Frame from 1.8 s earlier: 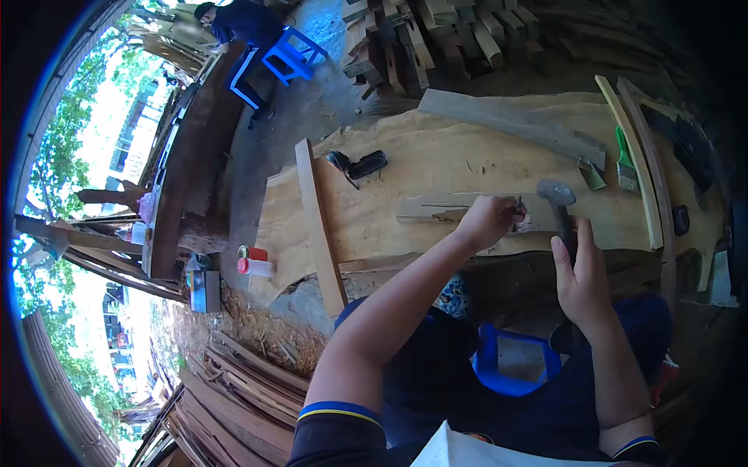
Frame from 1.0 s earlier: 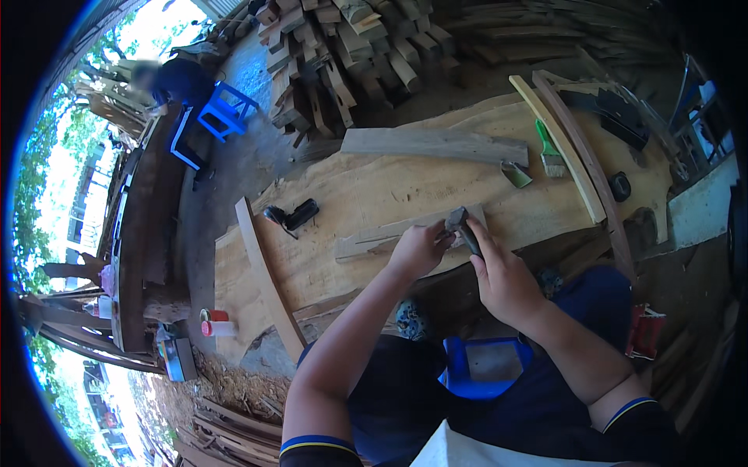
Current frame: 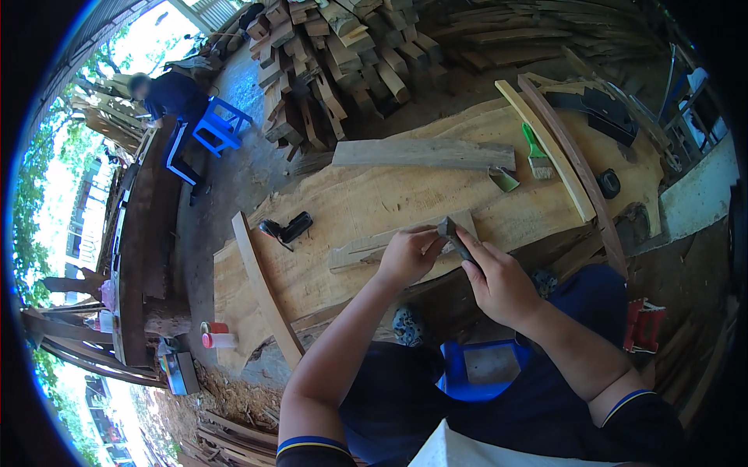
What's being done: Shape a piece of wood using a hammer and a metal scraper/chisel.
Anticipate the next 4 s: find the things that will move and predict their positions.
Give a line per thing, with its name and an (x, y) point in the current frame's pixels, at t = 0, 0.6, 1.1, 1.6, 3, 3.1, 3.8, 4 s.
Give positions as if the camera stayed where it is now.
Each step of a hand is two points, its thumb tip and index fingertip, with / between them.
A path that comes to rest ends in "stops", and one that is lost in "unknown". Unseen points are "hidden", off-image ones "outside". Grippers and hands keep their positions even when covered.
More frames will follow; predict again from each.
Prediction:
left hand: (441, 242)/(441, 240) (444, 242)/(446, 238) (444, 241)/(447, 235) (444, 241)/(446, 234) (452, 258)/(451, 249) (451, 257)/(450, 249) (449, 250)/(446, 245) (449, 248)/(444, 245)
right hand: (466, 266)/(459, 223) (469, 262)/(463, 219) (471, 261)/(467, 221) (469, 261)/(463, 224) (470, 274)/(466, 238) stops

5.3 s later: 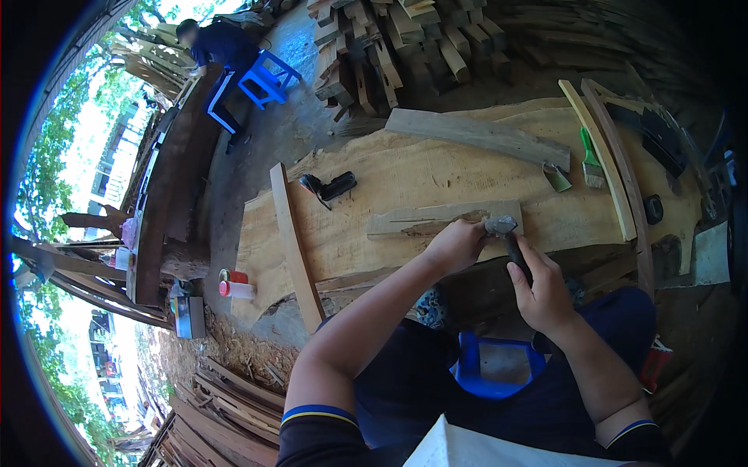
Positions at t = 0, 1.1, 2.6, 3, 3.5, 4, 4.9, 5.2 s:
hammer with dark handle: (519, 258) (534, 264) (528, 250) (525, 250) (525, 249) (527, 249) (530, 252) (534, 253)
left hand: (488, 242)/(489, 237) (480, 223)/(482, 219) (472, 211)/(475, 213) (475, 217)/(477, 218) (479, 219)/(479, 219) (481, 221)/(481, 220) stops
right hand: (513, 265)/(514, 231) (522, 254)/(523, 232) (524, 250)/(527, 226) (522, 252)/(526, 227) (521, 252)/(525, 227) (523, 252)/(526, 226) stops

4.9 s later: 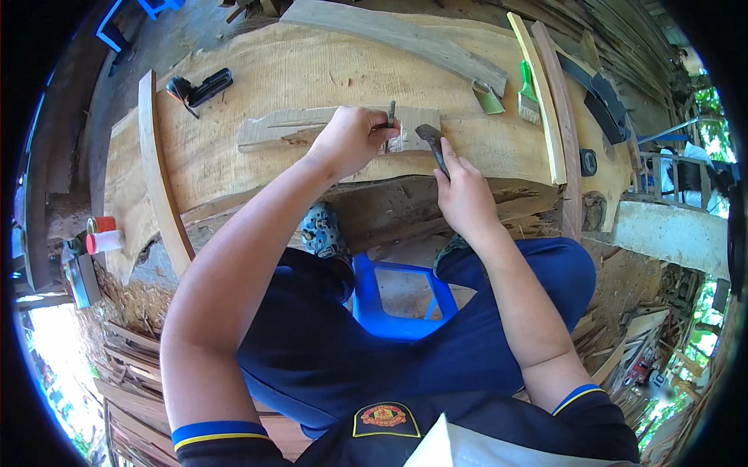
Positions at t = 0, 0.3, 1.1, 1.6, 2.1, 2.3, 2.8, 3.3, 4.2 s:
hammer with dark handle: (445, 173) (451, 175) (450, 176) (454, 172) (462, 162) (568, 166) (495, 155) (456, 171) (435, 165)
thin metal chisel: (389, 124) (391, 125) (387, 120) (390, 126) (398, 128) (399, 127) (400, 127) (393, 130) (365, 118)
left hand: (392, 132)/(392, 128) (389, 136)/(390, 130) (393, 129)/(390, 127) (392, 135)/(392, 129) (401, 139)/(397, 137) (401, 138)/(397, 136) (395, 138)/(397, 133) (395, 140)/(392, 136) (371, 113)/(363, 112)
right hand: (438, 172)/(445, 142) (441, 168)/(448, 138) (439, 169)/(446, 138) (441, 163)/(447, 136) (446, 155)/(452, 120) (576, 158)/(587, 88) (479, 167)/(492, 116) (438, 162)/(446, 130) (430, 154)/(432, 135)

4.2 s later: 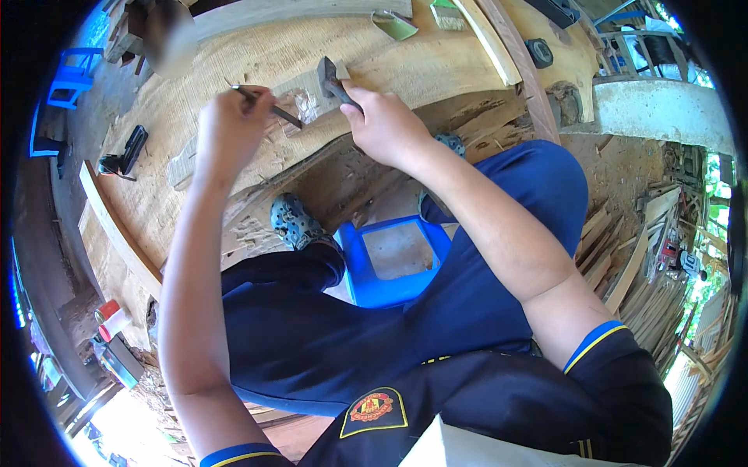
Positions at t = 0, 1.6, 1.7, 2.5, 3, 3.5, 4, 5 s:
hammer with dark handle: (360, 117) (337, 121) (345, 121) (366, 121) (359, 121) (358, 124) (358, 121) (350, 128)
thin metal chisel: (269, 106) (295, 103) (298, 105) (256, 111) (280, 107) (273, 105) (283, 114) (292, 109)
left hand: (271, 99)/(265, 101) (294, 115)/(292, 108) (295, 113)/(294, 108) (247, 95)/(254, 103) (288, 98)/(275, 107) (285, 98)/(267, 113) (307, 118)/(304, 125) (310, 118)/(304, 127)
right hand: (348, 109)/(346, 89) (305, 105)/(299, 71) (307, 108)/(301, 75) (341, 109)/(341, 87) (339, 109)/(340, 92) (338, 112)/(339, 94) (340, 109)/(339, 91) (312, 126)/(311, 89)

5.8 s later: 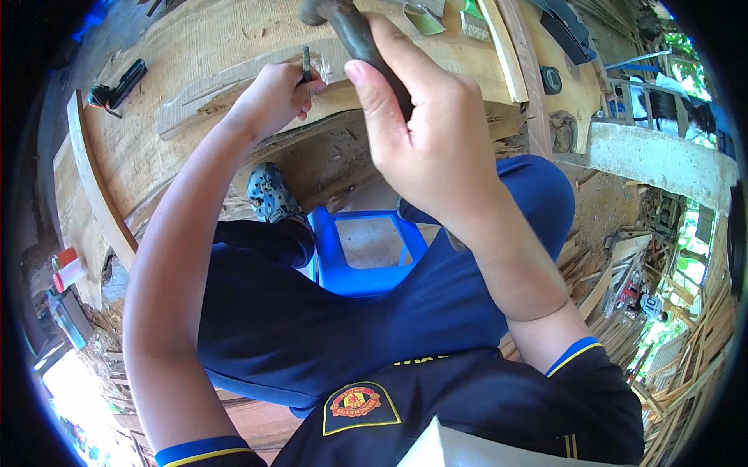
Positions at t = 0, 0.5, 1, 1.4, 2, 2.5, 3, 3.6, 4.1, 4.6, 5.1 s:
hammer with dark handle: (386, 79) (370, 86) (470, 31) (373, 83) (379, 65) (483, 4) (377, 80) (369, 90) (387, 87) (395, 50) (408, 23)
thin metal chisel: (306, 70) (315, 71) (311, 68) (314, 69) (312, 69) (314, 69) (314, 69) (317, 69) (319, 68) (324, 67) (313, 69)
right hand: (350, 78)/(360, 40) (345, 71)/(356, 39) (384, 36)/(388, 3) (338, 83)/(348, 45) (350, 71)/(365, 23) (382, 36)/(386, 18) (349, 67)/(365, 28) (347, 82)/(363, 39) (349, 85)/(364, 31) (378, 84)/(378, 43) (404, 39)/(391, 27)

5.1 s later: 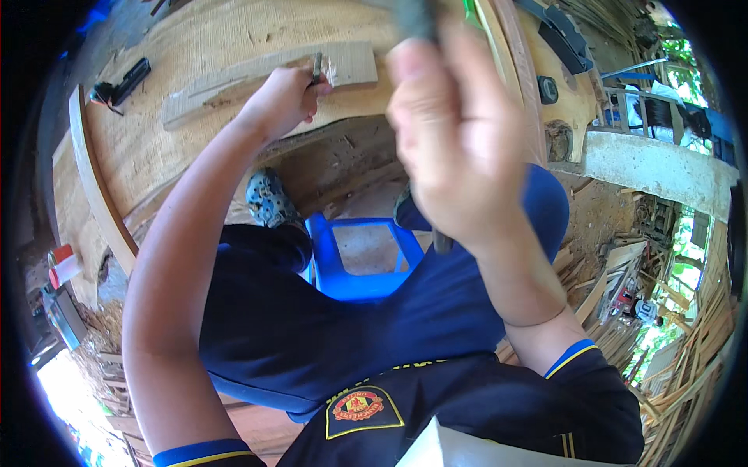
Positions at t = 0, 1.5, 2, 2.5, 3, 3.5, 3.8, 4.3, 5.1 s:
hammer with dark handle: (423, 35) (418, 74) (414, 92) stops
short notched wood piece: (264, 77) (264, 77) (274, 73) (275, 73) (190, 75) (194, 71) (186, 78) stops
wide curved grey plank: hidden outside outside outside outside outside outside outside (278, 94)
left hand: (324, 86)/(325, 89) (285, 96)/(280, 85) (304, 105)/(310, 65) (272, 99)/(293, 70) (208, 95)/(194, 73) (279, 92)/(257, 64) (303, 131)/(294, 101) (393, 122)/(382, 94) (369, 212)/(355, 192)
right hand: (417, 50)/(403, 37) (413, 81)/(415, 66) (315, 93)/(315, 63) (301, 161)/(287, 149) (536, 73)/(530, 69) (469, 52)/(468, 49) (397, 21)/outside (374, 12)/outside (388, 102)/(369, 46)

